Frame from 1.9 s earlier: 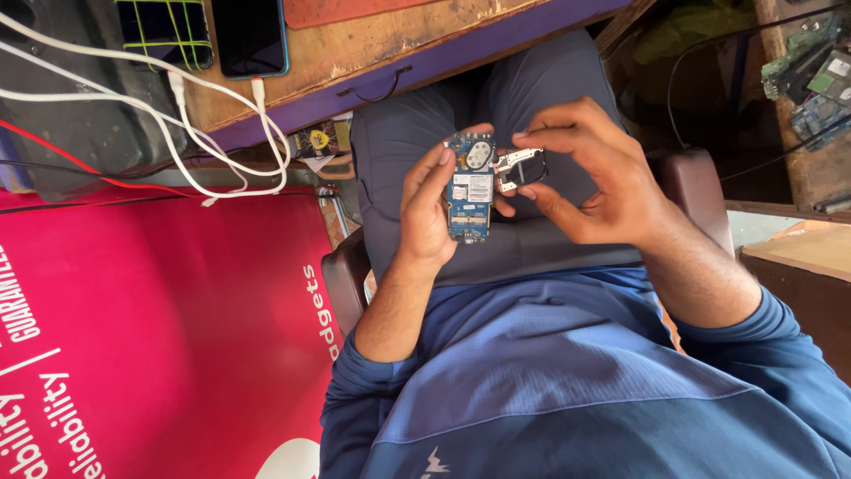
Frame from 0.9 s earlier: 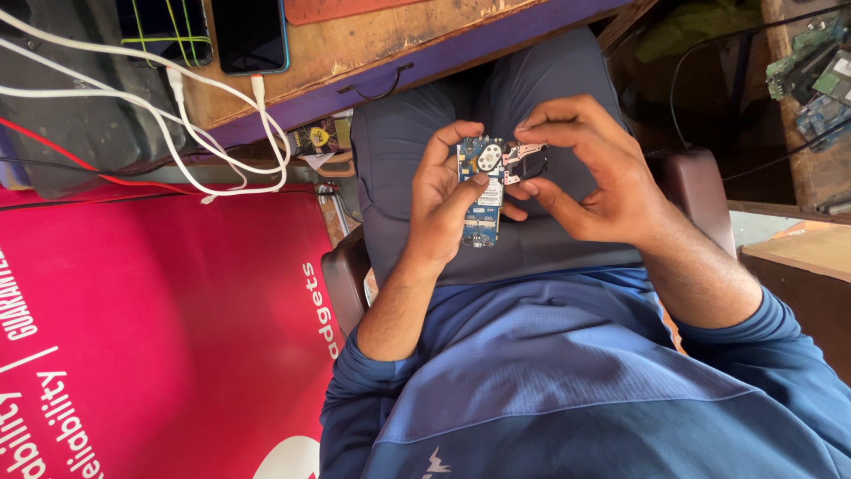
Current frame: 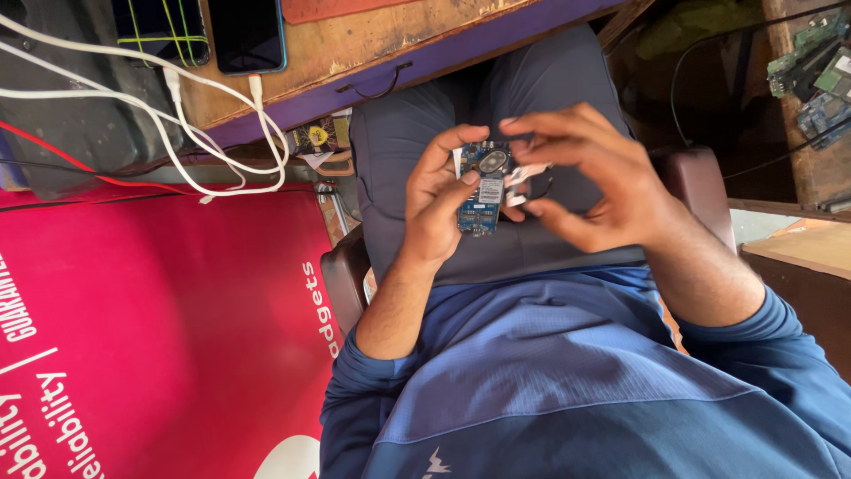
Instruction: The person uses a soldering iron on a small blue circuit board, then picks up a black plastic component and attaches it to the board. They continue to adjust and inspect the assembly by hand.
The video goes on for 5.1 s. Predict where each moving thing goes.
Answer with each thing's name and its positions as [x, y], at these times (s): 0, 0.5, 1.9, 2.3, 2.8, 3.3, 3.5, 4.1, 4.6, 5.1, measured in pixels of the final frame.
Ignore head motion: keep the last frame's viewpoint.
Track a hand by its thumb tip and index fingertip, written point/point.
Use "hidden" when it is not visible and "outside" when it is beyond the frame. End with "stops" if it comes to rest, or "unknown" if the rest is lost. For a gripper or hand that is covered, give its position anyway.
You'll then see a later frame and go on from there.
small blue circuit board: [481, 189] [478, 184] [491, 212] [493, 210] [492, 209] [491, 204] [498, 200] [496, 213] [498, 210] [504, 212]
black plastic component: [528, 184] [524, 188] [501, 180] [506, 177] [500, 174] [497, 177] [506, 185] [495, 181] [497, 182] [503, 182]
left hand: [475, 173]/[482, 130] [482, 170]/[475, 128] [488, 176]/[504, 151] [482, 162]/[516, 146] [477, 162]/[511, 141] [453, 187]/[495, 129] [470, 221]/[506, 139] [471, 175]/[498, 145] [473, 184]/[509, 161] [462, 189]/[519, 161]
right hand: [536, 196]/[531, 150] [529, 207]/[525, 165] [517, 201]/[507, 163] [514, 195]/[503, 155] [510, 195]/[507, 163] [501, 201]/[509, 161] [501, 203]/[521, 174] [526, 190]/[522, 163] [516, 191]/[521, 178] [524, 182]/[532, 174]

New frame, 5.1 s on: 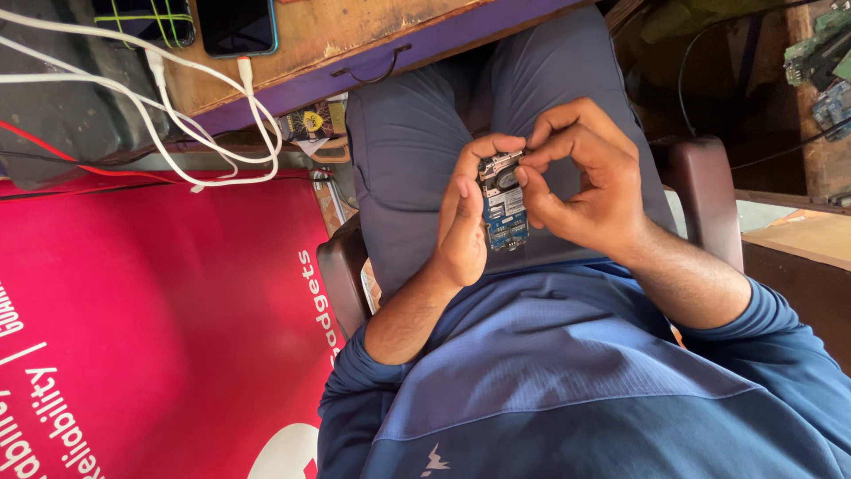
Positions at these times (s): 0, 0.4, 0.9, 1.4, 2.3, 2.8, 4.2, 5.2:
small blue circuit board: [503, 202] [504, 203] [501, 211] [518, 210] [525, 200] [519, 201] [507, 191] [505, 196]
black plastic component: [501, 172] [503, 172] [503, 210] [523, 208] [546, 186] [549, 184] [532, 170] [530, 164]
left hand: [459, 179]/[517, 149] [479, 171]/[515, 142] [501, 234]/[482, 180] [534, 233]/[513, 168] [490, 180]/[500, 142] [539, 204]/[522, 186] [507, 187]/[505, 167] [500, 187]/[515, 160]
right hand: [523, 171]/[532, 162] [521, 178]/[526, 152] [532, 207]/[529, 184] [539, 210]/[532, 190] [554, 194]/[552, 163] [554, 200]/[548, 161] [524, 191]/[548, 153] [514, 190]/[540, 147]

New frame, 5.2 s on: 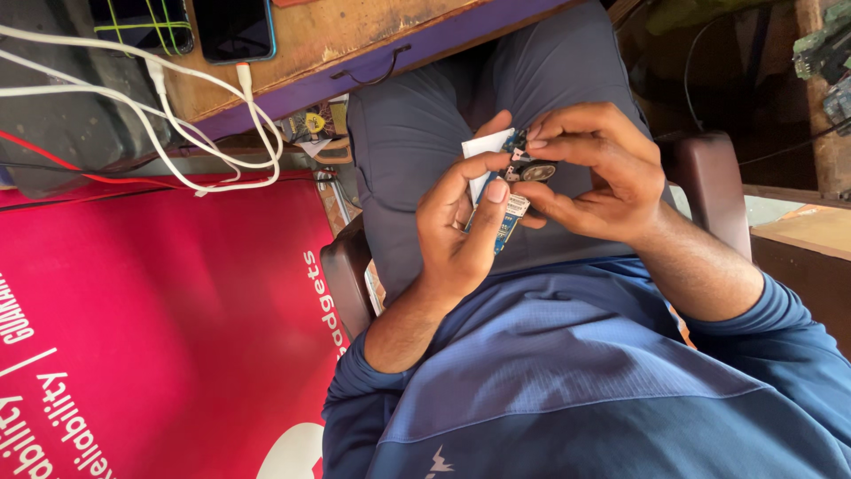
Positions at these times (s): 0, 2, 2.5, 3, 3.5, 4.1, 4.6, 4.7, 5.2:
small blue circuit board: [504, 194] [484, 165] [480, 164] [473, 156] [470, 149] stops
black plastic component: [528, 162] [516, 133] [510, 131] [509, 130] [496, 124] [486, 115] stops
black tweezers: hidden hidden [612, 46] [631, 50] [618, 91] [587, 121] [583, 131] stops
left hand: [498, 185]/[513, 159] [487, 154]/[494, 130] [484, 149]/[491, 128] [478, 145]/[474, 97] [469, 138]/[469, 101] [462, 135]/[461, 103] [462, 137]/[467, 115] [461, 136]/[467, 114] [459, 131]/[463, 102]

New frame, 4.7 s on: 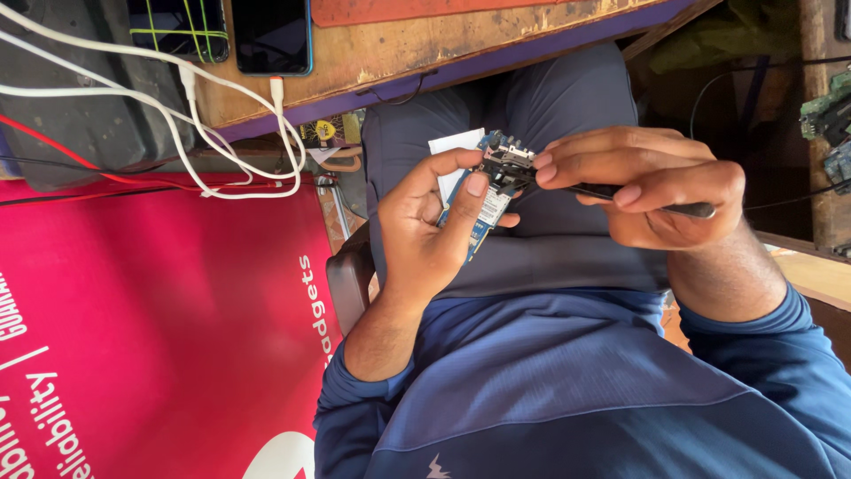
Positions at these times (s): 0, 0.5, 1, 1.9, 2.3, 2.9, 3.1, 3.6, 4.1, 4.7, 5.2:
small blue circuit board: [481, 196] [482, 194] [479, 190] [478, 192] [480, 190] [478, 187] [479, 186] [484, 190] [486, 190] [495, 198] [500, 203]
black tweezers: [606, 192] [605, 192] [601, 170] [593, 201] [587, 209] [583, 209] [583, 212] [588, 217] [601, 183] [600, 136] [601, 137]
left hand: [481, 181]/[488, 159] [480, 177]/[485, 148] [488, 179]/[478, 142] [480, 177]/[483, 137] [494, 182]/[487, 138] [489, 177]/[474, 142] [488, 176]/[456, 119] [490, 176]/[488, 139] [490, 174]/[495, 150] [502, 189]/[504, 157] [505, 194]/[508, 163]
right hand: [569, 194]/[628, 184] [574, 191]/[619, 186] [575, 168]/[621, 161] [560, 190]/[607, 194] [569, 219]/[597, 207] [556, 206]/[597, 204] [569, 225]/[592, 210] [584, 226]/[603, 211] [572, 184]/[627, 178] [553, 162]/[561, 143] [555, 163]/[552, 150]

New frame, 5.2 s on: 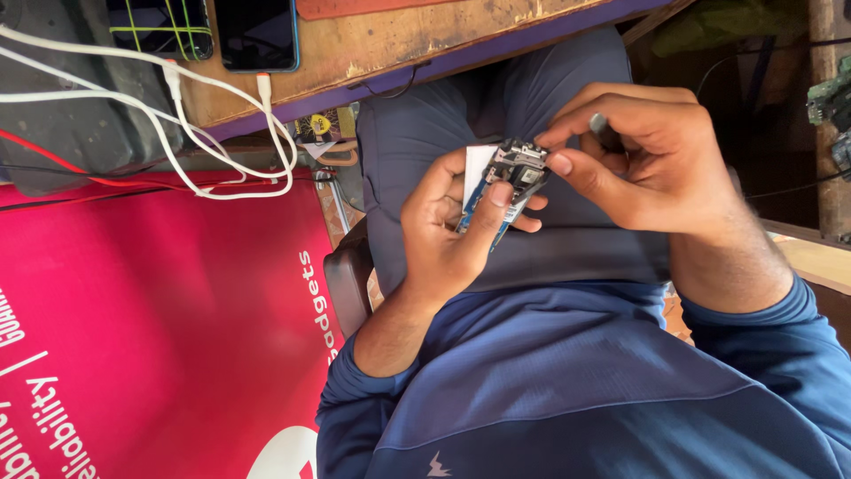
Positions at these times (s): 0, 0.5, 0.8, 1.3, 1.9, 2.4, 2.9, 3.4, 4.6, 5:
small blue circuit board: [497, 197] [503, 204] [503, 202] [510, 204] [510, 209] [514, 201] [518, 203] [515, 208] [509, 214] [504, 208]
black plastic component: [520, 168] [527, 181] [526, 176] [535, 183] [524, 171] [535, 181] [544, 187] [546, 185] [515, 178] [506, 169]
black tweezers: [601, 126] [622, 149] [620, 145] [603, 144] [588, 138] [583, 149] [585, 161] [591, 154] [600, 136] [577, 150]
left hand: [502, 187]/[505, 156] [510, 202]/[503, 163] [507, 200]/[505, 163] [509, 199]/[514, 173] [481, 182]/[537, 166] [519, 212]/[531, 168] [525, 214]/[542, 187] [523, 212]/[542, 196] [482, 193]/[530, 175] [472, 184]/[525, 175]
right hand: [554, 155]/[550, 141] [567, 168]/[561, 147] [563, 165]/[560, 145] [546, 174]/[550, 152] [539, 163]/[539, 143] [542, 183]/[539, 155] [540, 196]/[547, 169] [550, 186]/[550, 165] [568, 166]/[547, 147] [540, 186]/[548, 180]

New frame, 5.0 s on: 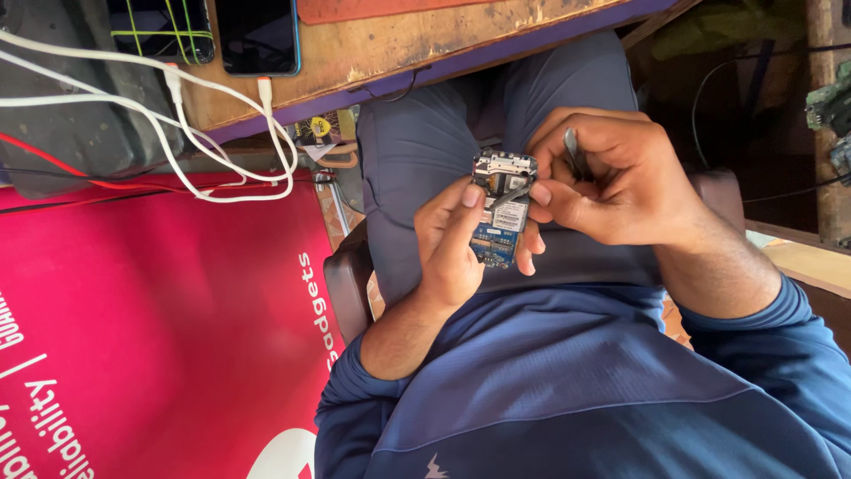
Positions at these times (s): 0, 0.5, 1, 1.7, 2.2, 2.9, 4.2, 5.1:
small blue circuit board: [501, 212] [508, 223] [516, 235] [504, 227] [509, 232] [524, 226] [517, 213] [506, 205]
black plastic component: [504, 173] [510, 205] [524, 232] [516, 181] [523, 182] [541, 222] [529, 178] [510, 170]
black tweezers: [574, 154] [592, 188] [613, 218] [592, 175] [581, 174] [616, 206] [588, 162] [559, 223]
left hand: [470, 188]/[523, 178] [480, 215]/[526, 198] [500, 239]/[514, 214] [485, 199]/[524, 231] [490, 193]/[537, 215] [526, 229]/[506, 177] [502, 202]/[534, 205] [490, 199]/[524, 205]
right hand: [537, 190]/[546, 184] [543, 206]/[546, 191] [547, 231]/[549, 200] [555, 196]/[541, 156] [554, 190]/[532, 160] [545, 223]/[547, 192] [533, 191]/[537, 149] [505, 188]/[539, 161]

